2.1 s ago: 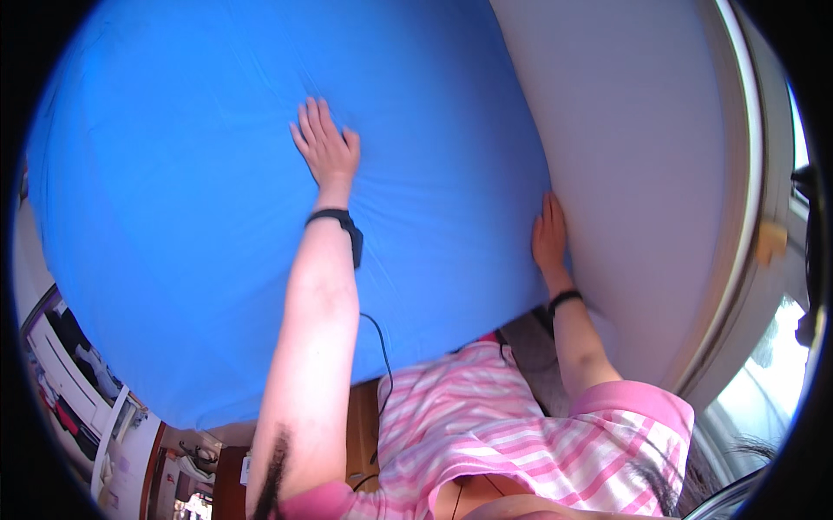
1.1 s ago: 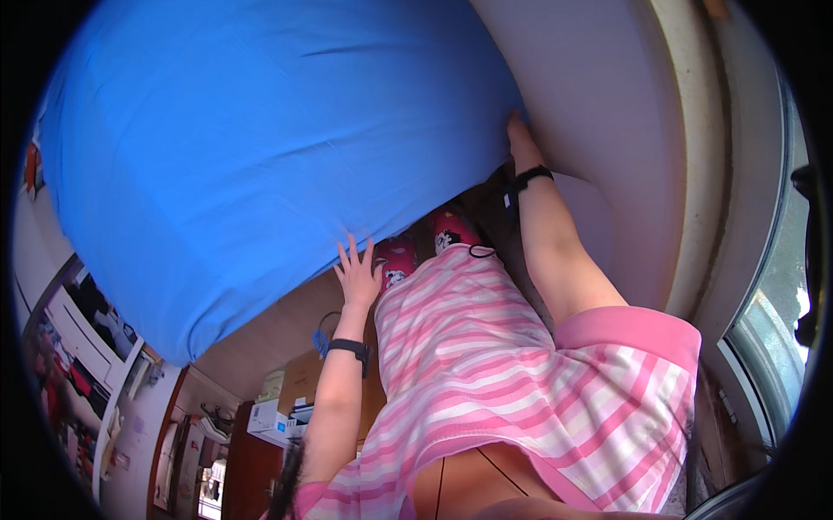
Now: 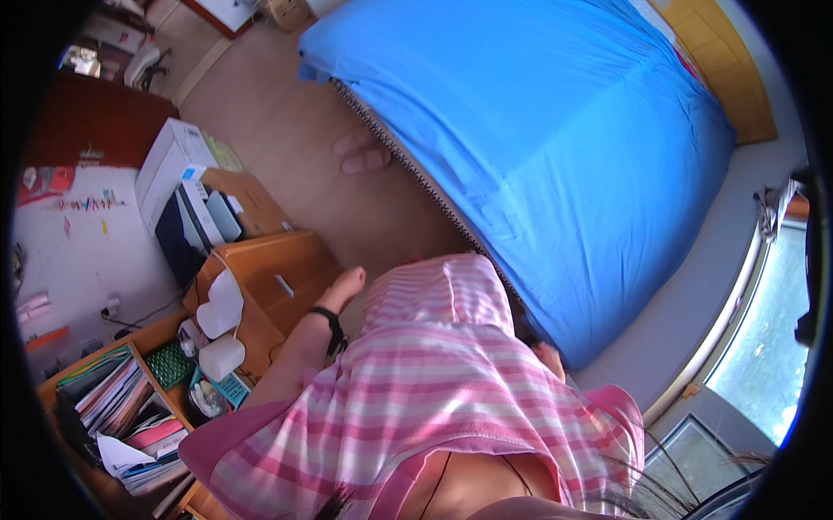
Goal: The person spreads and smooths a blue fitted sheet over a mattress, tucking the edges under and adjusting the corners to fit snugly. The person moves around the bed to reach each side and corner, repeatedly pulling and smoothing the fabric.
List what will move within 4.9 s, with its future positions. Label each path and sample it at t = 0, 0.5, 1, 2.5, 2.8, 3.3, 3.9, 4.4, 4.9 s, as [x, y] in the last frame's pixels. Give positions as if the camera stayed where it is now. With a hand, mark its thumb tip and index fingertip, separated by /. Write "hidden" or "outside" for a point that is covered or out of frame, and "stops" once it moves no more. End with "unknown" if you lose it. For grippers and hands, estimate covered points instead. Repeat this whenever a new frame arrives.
blue fitted sheet: [534, 143] [534, 143] [534, 143] [447, 120] [545, 122] stops
left hand: [362, 276]/[362, 277] [311, 232]/[313, 235] [307, 105]/[313, 113] [272, 95]/[269, 92] [349, 139]/[350, 141] [353, 100]/[352, 101] [397, 167]/[383, 166] [394, 203]/[383, 202] [349, 209]/[347, 212]
right hand: [541, 345]/[536, 346] [510, 218]/[510, 224] [403, 175]/[404, 176] [404, 292]/[399, 302] [395, 261]/[392, 267] [383, 281]/[383, 278] [434, 309]/[427, 310] [440, 287]/[446, 284] [454, 274]/[454, 283]

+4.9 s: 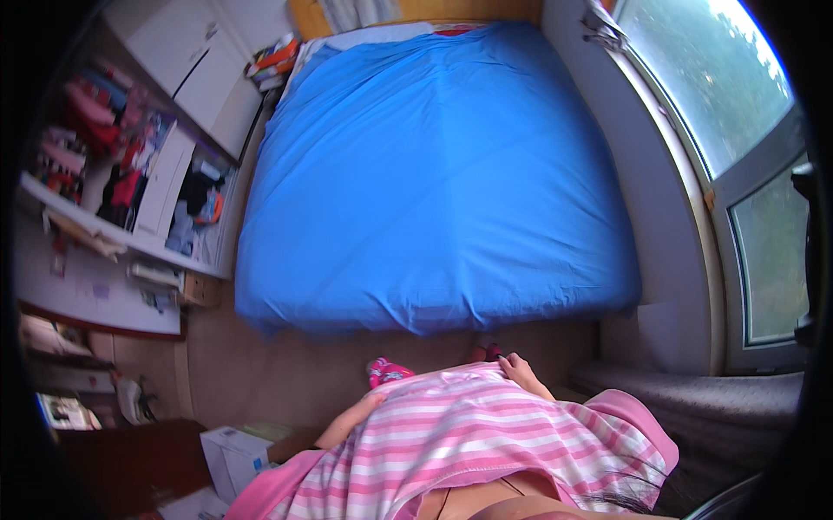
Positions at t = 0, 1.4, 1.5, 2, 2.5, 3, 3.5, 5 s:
blue fitted sheet: [436, 182] [436, 182] [436, 182] [436, 182] [436, 182] [436, 182] [339, 64] [330, 29]
left hand: [392, 395]/[393, 397] [210, 391]/[216, 389] [198, 375]/[204, 373] [182, 277]/[189, 276] [202, 177]/[205, 182] [242, 103]/[244, 105] [308, 58]/[312, 56] [280, 39]/[279, 40]
right hand: [497, 359]/[505, 362] [260, 335]/[271, 338] [257, 342]/[268, 345] [245, 288]/[253, 293] [258, 208]/[258, 212] [261, 171]/[259, 176] [274, 85]/[277, 88] [343, 37]/[348, 38]

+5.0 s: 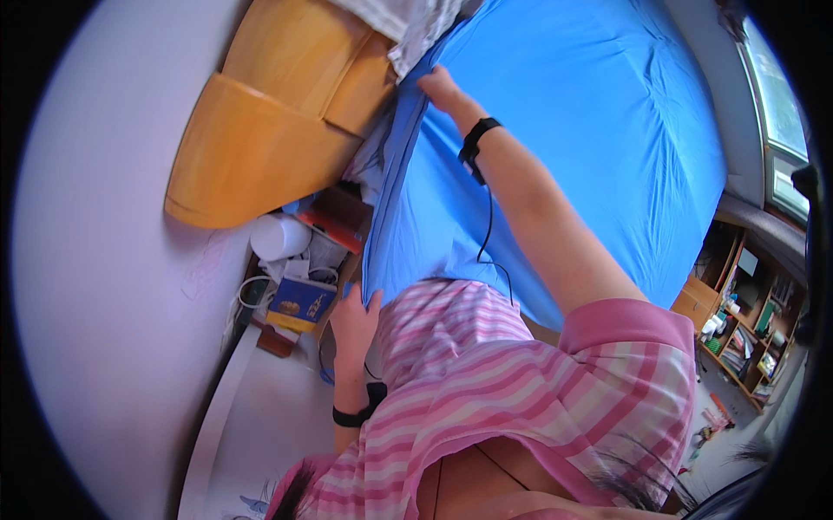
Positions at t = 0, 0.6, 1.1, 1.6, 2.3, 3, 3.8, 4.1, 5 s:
blue fitted sheet: [560, 149] [536, 155] [526, 152] [524, 133] [529, 139] [535, 138] stops
left hand: [378, 292]/[365, 295] [399, 231]/[393, 207] [390, 172]/[374, 152] [379, 151]/[371, 151] [384, 160]/[374, 158] [406, 172]/[393, 159] [376, 158]/[355, 165] [354, 166]/[346, 167] [358, 165]/[355, 168]
right hand: [418, 83]/[420, 76] [408, 92]/[410, 91] [396, 131]/[382, 125] [391, 134]/[394, 125] [403, 140]/[401, 126] [404, 127]/[399, 119] [384, 142]/[376, 135] [381, 136]/[377, 130] [391, 132]/[383, 126]

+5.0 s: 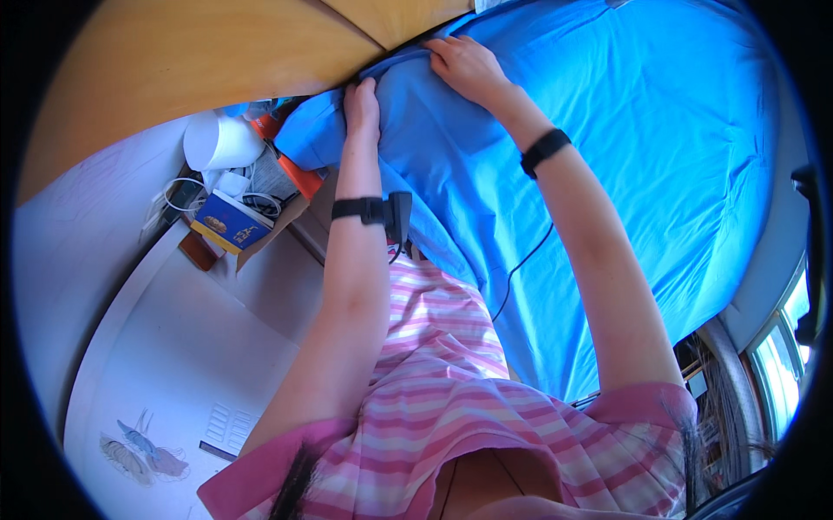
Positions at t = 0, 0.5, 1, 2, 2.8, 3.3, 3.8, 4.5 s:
blue fitted sheet: [612, 175] [613, 176] [590, 203] [597, 225] [595, 201] [556, 191] [548, 192] [561, 202]
left hand: [370, 80]/[368, 82] [383, 84]/[400, 93] [420, 134]/[417, 123] [300, 231]/[254, 211] [443, 102]/[453, 96] [355, 160]/[378, 147] [394, 146]/[418, 138] [390, 191]/[410, 188]
right hand: [435, 57]/[428, 46] [418, 48]/[409, 43] [440, 76]/[441, 72] [476, 106]/[484, 98] [430, 77]/[433, 70] [379, 69]/[406, 60] [388, 66]/[402, 37] [393, 140]/[381, 96]

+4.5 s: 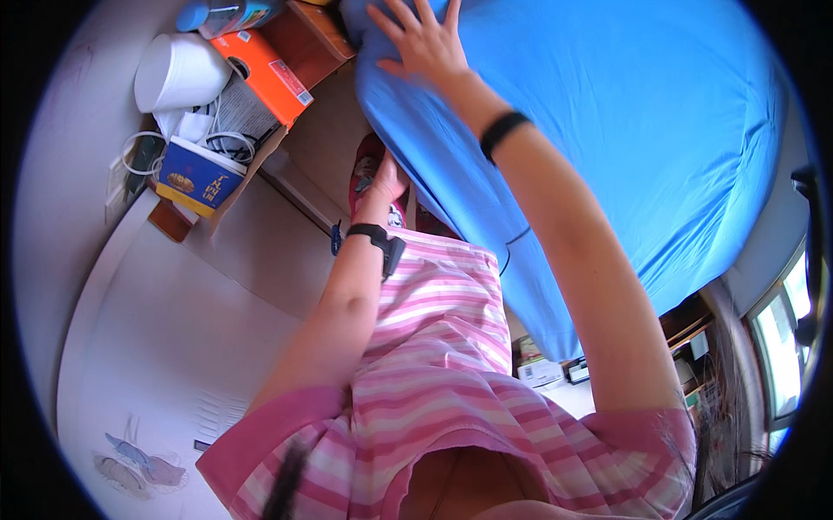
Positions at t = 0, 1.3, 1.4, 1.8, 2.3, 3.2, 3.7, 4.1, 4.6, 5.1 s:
blue fitted sheet: [586, 143] [554, 229] [564, 234] [591, 256] [604, 309] [611, 313] [616, 336] [617, 334] [604, 96] [604, 96]
left hand: [387, 133]/[408, 130] [395, 184]/[396, 184] [418, 199]/[416, 199] [479, 272]/[473, 268] [547, 323]/[554, 319] [557, 329]/[562, 320] [566, 339]/[586, 332] [549, 349]/[558, 345] [533, 356]/[534, 354] [534, 368]/[531, 362]
right hand: [391, 68]/[376, 17] [512, 298]/[514, 287] [499, 297]/[498, 290] [484, 289]/[483, 286] [519, 331]/[516, 326] [561, 349]/[565, 350] [557, 338]/[554, 333] [539, 331]/[538, 329] [517, 332]/[517, 337] [539, 382]/[538, 380]

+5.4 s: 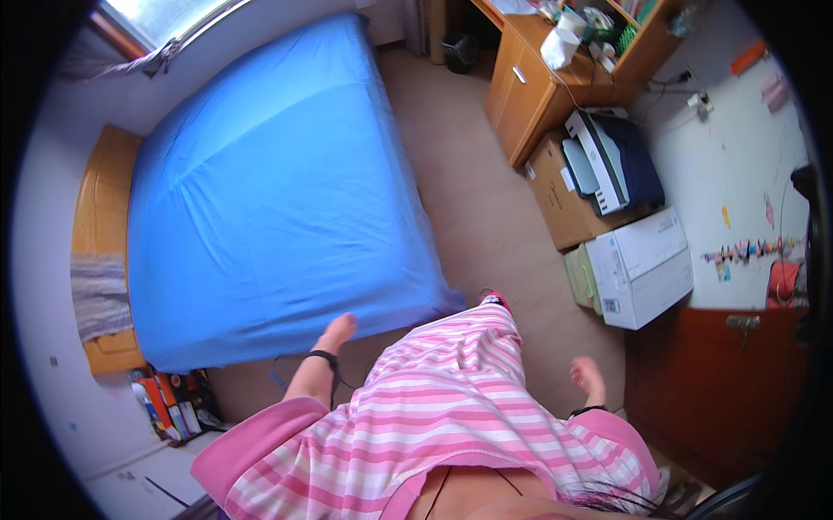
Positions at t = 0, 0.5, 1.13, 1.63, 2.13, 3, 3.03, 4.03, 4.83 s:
left hand: [355, 325]/[354, 324] [424, 377]/[431, 383] [410, 435]/[414, 435] [364, 441]/[370, 444] [276, 452]/[282, 450] [203, 435]/[208, 432] [202, 434]/[206, 431] [149, 367]/[154, 366] [118, 309]/[121, 309]
right hand: [576, 362]/[576, 366] [569, 266]/[579, 271] [452, 338]/[454, 326] [324, 370]/[344, 367] [245, 379]/[262, 369] [168, 384]/[181, 388] [167, 384]/[179, 388] [142, 320]/[154, 323] [143, 282]/[151, 285]

